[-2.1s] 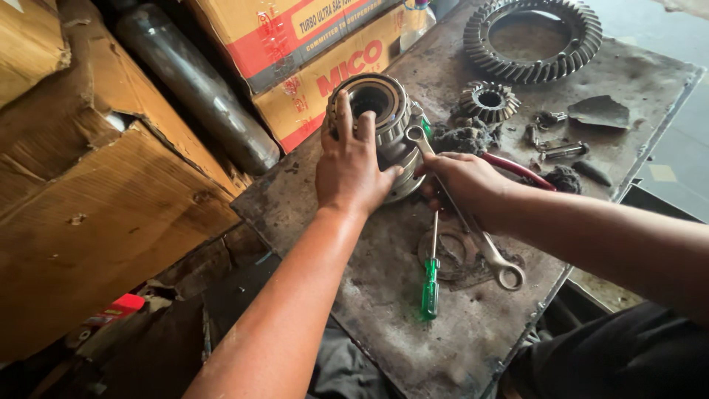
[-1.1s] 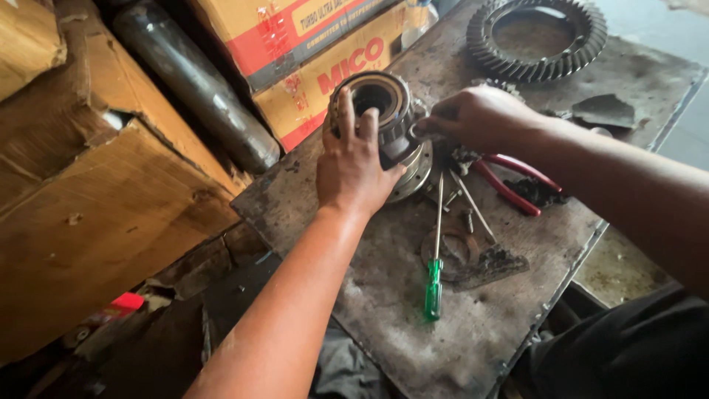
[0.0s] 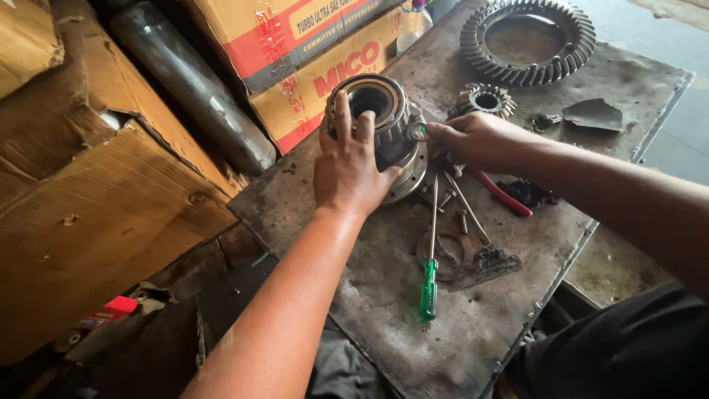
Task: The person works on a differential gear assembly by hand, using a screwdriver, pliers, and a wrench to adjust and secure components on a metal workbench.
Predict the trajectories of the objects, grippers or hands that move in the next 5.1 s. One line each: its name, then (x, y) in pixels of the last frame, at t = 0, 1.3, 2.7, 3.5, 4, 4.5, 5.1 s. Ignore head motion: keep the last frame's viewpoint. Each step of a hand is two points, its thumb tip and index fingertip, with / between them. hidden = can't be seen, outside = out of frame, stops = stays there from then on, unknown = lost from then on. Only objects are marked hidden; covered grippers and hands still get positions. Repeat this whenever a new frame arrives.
silver ring wrench: (487, 153) (489, 155) (494, 148) (521, 129) (519, 113) (504, 142) (511, 126)
right hand: (427, 126)/(431, 150) (413, 143)/(428, 126) (415, 145)/(416, 115) (429, 117)/(445, 110) (420, 124)/(432, 116) (415, 130)/(430, 134) (427, 130)/(435, 131)

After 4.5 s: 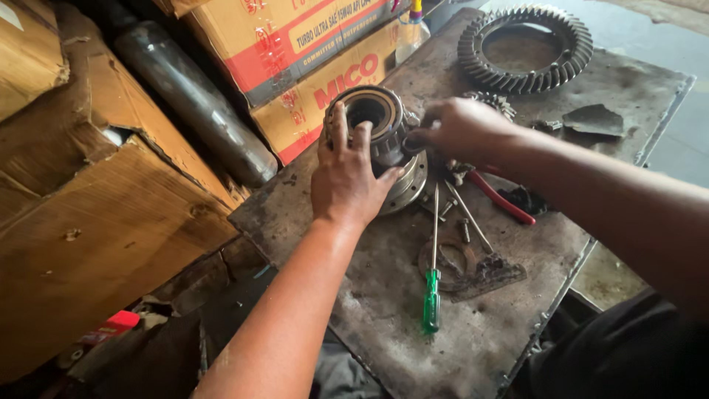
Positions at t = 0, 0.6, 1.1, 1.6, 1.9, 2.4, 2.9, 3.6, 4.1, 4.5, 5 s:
silver ring wrench: (498, 150) (506, 134) (482, 100) (483, 109) (488, 160) (505, 154) (474, 96) (492, 123) (470, 211) (498, 133) (474, 104)
right hand: (411, 139)/(426, 142) (422, 138)/(431, 139) (406, 141)/(421, 135) (419, 152)/(442, 136) (420, 151)/(436, 169) (427, 146)/(438, 154) (416, 133)/(444, 129) (417, 157)/(449, 148) (423, 157)/(417, 175) (419, 144)/(438, 146) (411, 140)/(427, 131)

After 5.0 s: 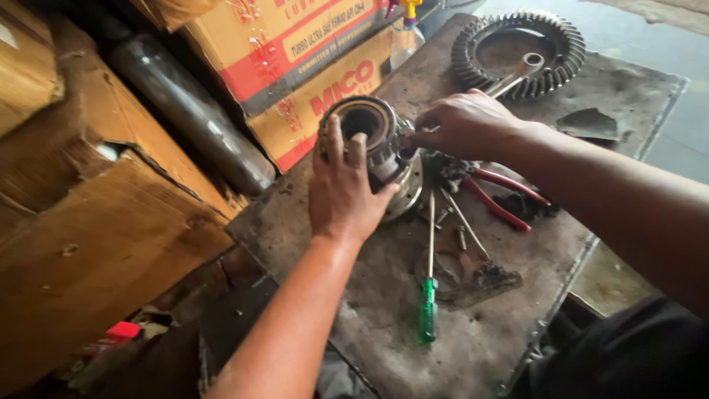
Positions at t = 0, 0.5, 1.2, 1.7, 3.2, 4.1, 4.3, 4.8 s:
silver ring wrench: (471, 109) (482, 203) (485, 112) (457, 100) (490, 138) (495, 137) (499, 130) (485, 153)
right hand: (408, 145)/(424, 135) (426, 155)/(426, 179) (412, 139)/(429, 138) (408, 138)/(422, 126) (407, 153)/(432, 157) (416, 149)/(422, 146) (412, 148)/(423, 147) (418, 167)/(424, 165)

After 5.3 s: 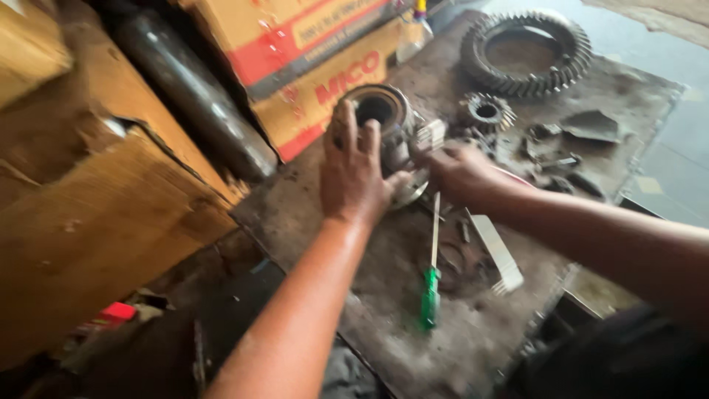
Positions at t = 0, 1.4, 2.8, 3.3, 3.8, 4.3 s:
silver ring wrench: (471, 207) (503, 156) (507, 142) (496, 132) (504, 168) (498, 158)
metal differential housing with bearing: (377, 145) (379, 145) (381, 159) (379, 164) (381, 153) (380, 150)
left hand: (407, 176)/(370, 118) (429, 170)/(416, 136) (419, 174)/(405, 156) (412, 187)/(412, 155) (416, 178)/(414, 151) (415, 176)/(415, 148)
right hand: (415, 149)/(414, 170) (435, 176)/(461, 170) (439, 153)/(439, 156) (425, 156)/(436, 152) (435, 168)/(438, 161) (437, 147)/(438, 153)

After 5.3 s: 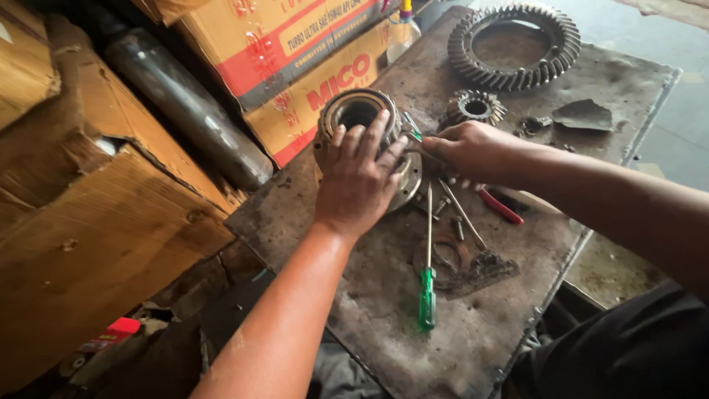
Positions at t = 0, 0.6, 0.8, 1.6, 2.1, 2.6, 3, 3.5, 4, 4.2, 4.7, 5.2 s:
silver ring wrench: (487, 180) (495, 147) (490, 195) (484, 115) (495, 192) (474, 111) (481, 168) (481, 192) (497, 150) (485, 130) (484, 179) (500, 164)
metal differential housing with bearing: (368, 149) (368, 146) (366, 145) (368, 150) (369, 152) (367, 153) (369, 155) (364, 159) (363, 168) stops
left hand: (402, 174)/(403, 136) (401, 178)/(404, 145) (402, 172)/(402, 142) (404, 177)/(402, 151) (403, 177)/(402, 148) (401, 179)/(399, 152) (403, 181)/(399, 157) (400, 183)/(395, 152) (402, 191)/(397, 144) (405, 190)/(399, 145) (406, 191)/(395, 146) (415, 191)/(406, 139)
right hand: (427, 142)/(430, 163) (418, 139)/(435, 153) (422, 156)/(431, 181) (412, 137)/(438, 137) (429, 152)/(437, 182) (407, 143)/(433, 133) (417, 164)/(439, 182) (416, 178)/(430, 180) (420, 155)/(437, 162) (410, 148)/(433, 154) (410, 159)/(436, 188) (421, 174)/(428, 171)

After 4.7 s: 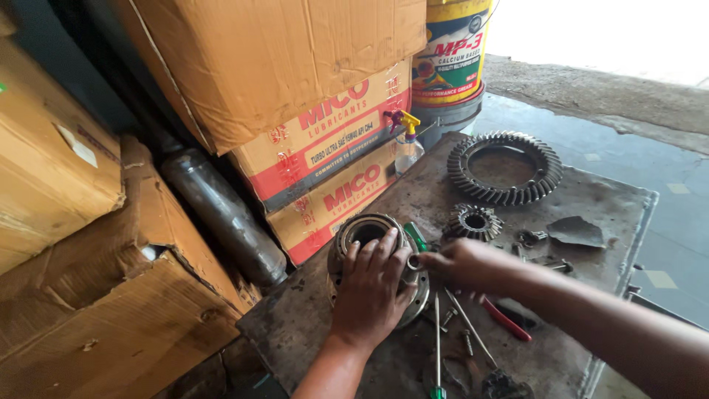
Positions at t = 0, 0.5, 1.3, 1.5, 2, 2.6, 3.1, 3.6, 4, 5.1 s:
silver ring wrench: (487, 279) (501, 266) (456, 304) (457, 302) (450, 310) (447, 298) (453, 282) (467, 291) (495, 228) (478, 295)
metal differential housing with bearing: (377, 269) (377, 268) (374, 259) (374, 259) (367, 264) (366, 254) (372, 238) (379, 253) (374, 255) (372, 307)
left hand: (415, 288)/(405, 247) (424, 290)/(415, 243) (411, 275)/(407, 255) (412, 277)/(409, 252) (405, 280)/(402, 257) (403, 270)/(399, 250) (410, 253)/(408, 226) (415, 257)/(409, 237) (410, 264)/(407, 241) (381, 344)/(393, 303)
right hand: (418, 257)/(442, 284) (428, 273)/(435, 268) (436, 246)/(421, 235) (442, 245)/(429, 234) (450, 236)/(440, 228) (449, 239)/(442, 231) (432, 259)/(429, 251) (421, 249)/(418, 266) (430, 239)/(451, 237) (411, 270)/(430, 283)

